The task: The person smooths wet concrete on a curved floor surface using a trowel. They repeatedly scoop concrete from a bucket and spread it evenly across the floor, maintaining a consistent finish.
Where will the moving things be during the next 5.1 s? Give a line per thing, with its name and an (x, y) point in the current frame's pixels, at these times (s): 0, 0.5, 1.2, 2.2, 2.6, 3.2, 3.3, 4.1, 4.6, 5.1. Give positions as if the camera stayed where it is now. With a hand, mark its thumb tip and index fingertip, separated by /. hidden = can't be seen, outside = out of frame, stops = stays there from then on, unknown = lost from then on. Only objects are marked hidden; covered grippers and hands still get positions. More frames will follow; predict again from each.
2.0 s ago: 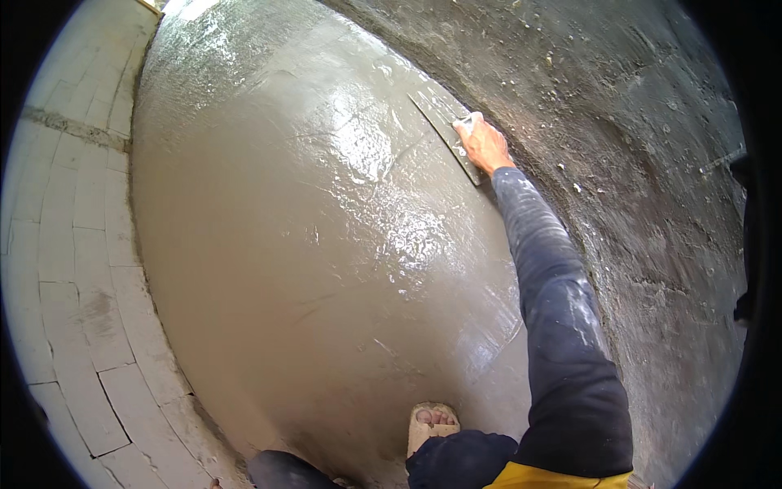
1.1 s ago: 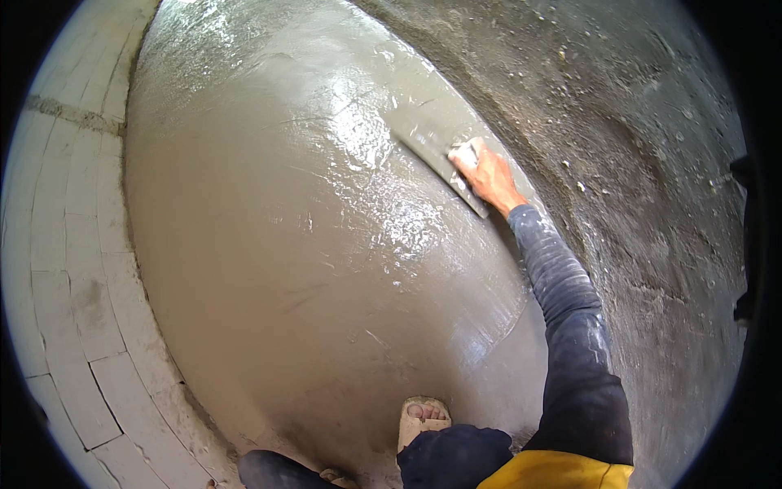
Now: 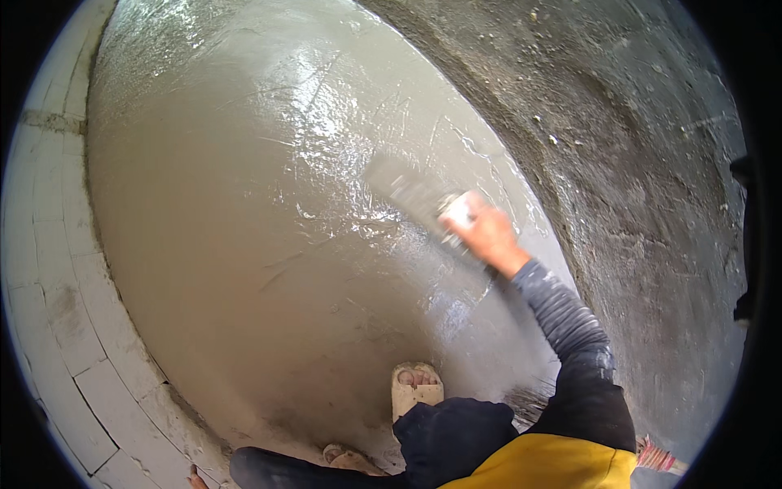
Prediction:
steel finishing trowel: (428, 208) (429, 186) (357, 262) (269, 297) (298, 286) (459, 139) (452, 138) (411, 117) (414, 226) (499, 191)
left hand: (195, 474)/(195, 464) (175, 439)/(174, 422) (228, 416)/(210, 394) (213, 450)/(197, 433) (212, 448)/(192, 428) (209, 433)/(194, 414) (206, 432)/(193, 413) (215, 472)/(216, 462) (203, 441)/(202, 429) (198, 419)/(200, 405)
right hand: (444, 222)/(458, 208) (444, 186)/(461, 181) (354, 278)/(368, 256) (283, 307)/(302, 288) (291, 307)/(302, 287) (458, 137)/(477, 140) (454, 131)/(473, 133) (416, 105)/(436, 110) (426, 240)/(445, 227) (512, 197)/(524, 199)

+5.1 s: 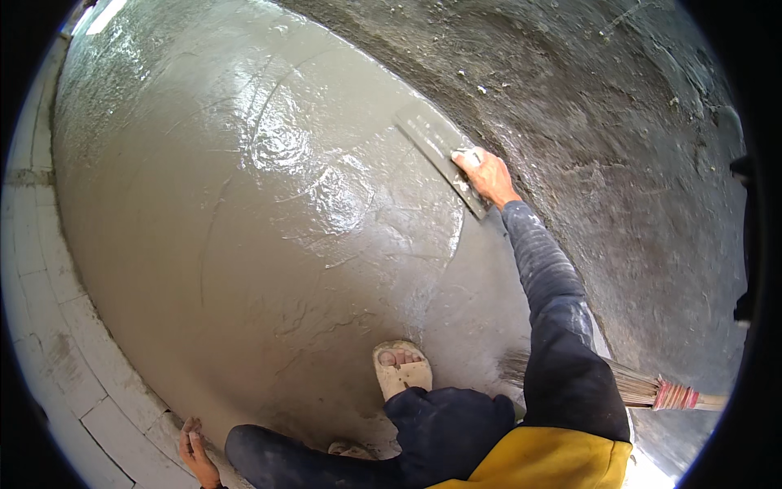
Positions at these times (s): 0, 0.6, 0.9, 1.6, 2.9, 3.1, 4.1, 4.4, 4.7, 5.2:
steel finishing trowel: (445, 156) (358, 241) (392, 254) (468, 184) (340, 223) (289, 249) (325, 440) (379, 424) (440, 482) (609, 483)
left hand: (194, 433)/(194, 420) (193, 434)/(194, 419) (195, 434)/(195, 419) (193, 446)/(195, 427) outside outside outside outside outside unknown
right hand: (458, 158)/(473, 160) (376, 251)/(389, 239) (411, 272)/(428, 254) (475, 188)/(486, 191) (324, 217)/(354, 210) (273, 247)/(299, 229) (327, 445)/(349, 423) (384, 430)/(394, 424) outside/(446, 480) (615, 476)/(610, 476)

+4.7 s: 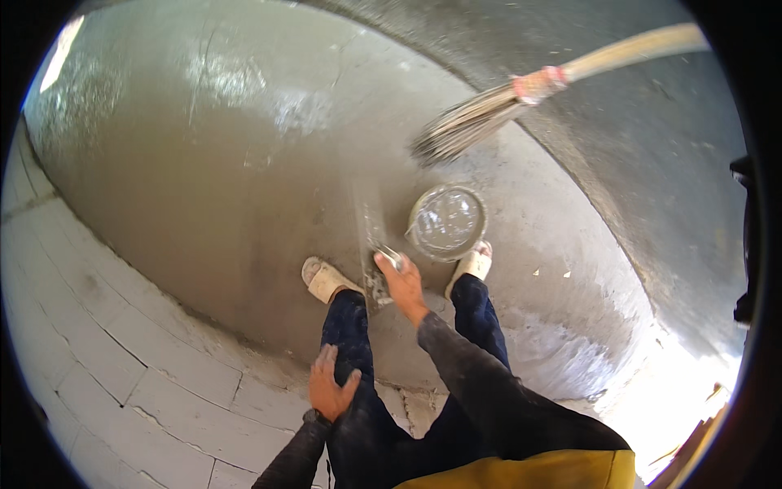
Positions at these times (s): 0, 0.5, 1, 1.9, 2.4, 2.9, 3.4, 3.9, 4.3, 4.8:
steel finishing trowel: (376, 248) (603, 314) (590, 356) (568, 405) (570, 405) (604, 323) (584, 247) (458, 97) (360, 88) (310, 139)
stick broom with bamboo handle: (538, 84) (538, 84) (632, 90) (659, 266) (658, 285) (644, 287) (644, 287) (644, 287) hidden hidden
round bucket of wet cement: (446, 222) (446, 222) (446, 222) (446, 222) (446, 222) (446, 222) (433, 218) (322, 191) (303, 186) (312, 184)
left hand: (360, 370)/(336, 344) (647, 78)/outside (713, 143)/(694, 110) (682, 285)/(679, 265) (670, 293)/(665, 274) (413, 253)/(386, 229) (442, 222)/(442, 235) (333, 198)/(338, 201) (283, 229)/(280, 230) (288, 223)/(287, 211)
right hand: (383, 256)/(388, 257) (607, 304)/(602, 306) (556, 414)/(553, 413) (571, 411)/(567, 415) (578, 403)/(571, 405) (606, 334)/(606, 331) (594, 261)/(600, 253) (481, 121)/(487, 111) (385, 102)/(394, 88) (330, 155)/(326, 138)

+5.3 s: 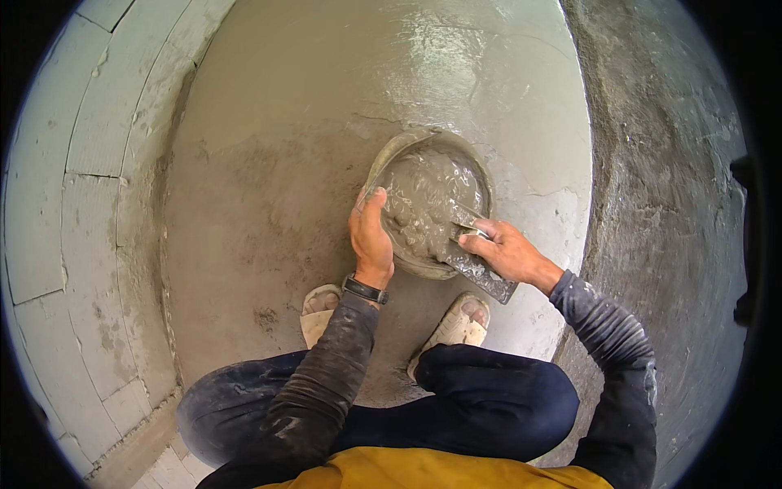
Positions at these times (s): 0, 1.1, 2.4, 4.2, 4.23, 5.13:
steel finishing trowel: (462, 248) (550, 262) (423, 250) (291, 203) (288, 203) (304, 180)
round bucket of wet cement: (428, 204) (393, 203) (388, 217) (241, 232) (242, 232) (169, 260)
left hand: (376, 193)/(387, 181) (330, 193)/(343, 182) (353, 215)/(343, 186) (211, 237)/(209, 211) (211, 238)/(208, 213) (149, 284)/(148, 286)
right hand: (464, 239)/(466, 242) (535, 278)/(543, 282) (421, 245)/(431, 251) (288, 232)/(302, 216) (282, 232)/(298, 219) (302, 208)/(316, 197)

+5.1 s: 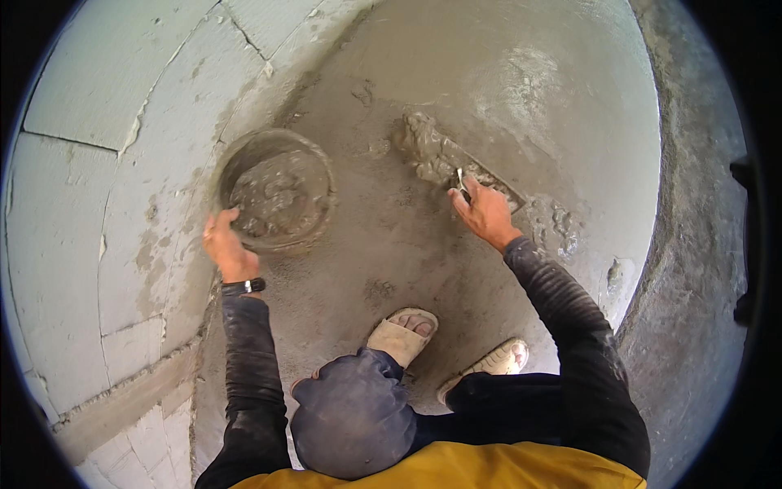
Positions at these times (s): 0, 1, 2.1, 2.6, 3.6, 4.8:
steel finishing trowel: (464, 169) (380, 147) (310, 228) (378, 154) (413, 147) (454, 208)
round bucket of wet cement: (274, 192) (277, 194) (267, 208) (227, 263) (245, 265) (252, 242)
left hand: (230, 212)/(226, 214) (236, 201)/(221, 192) (229, 228)/(227, 220) (199, 290)/(195, 282) (218, 289)/(205, 275) (211, 271)/(189, 258)
right hand: (456, 195)/(466, 190) (392, 184)/(399, 162) (312, 228)/(328, 226) (377, 186)/(386, 174) (409, 177)/(419, 164) (458, 237)/(468, 221)

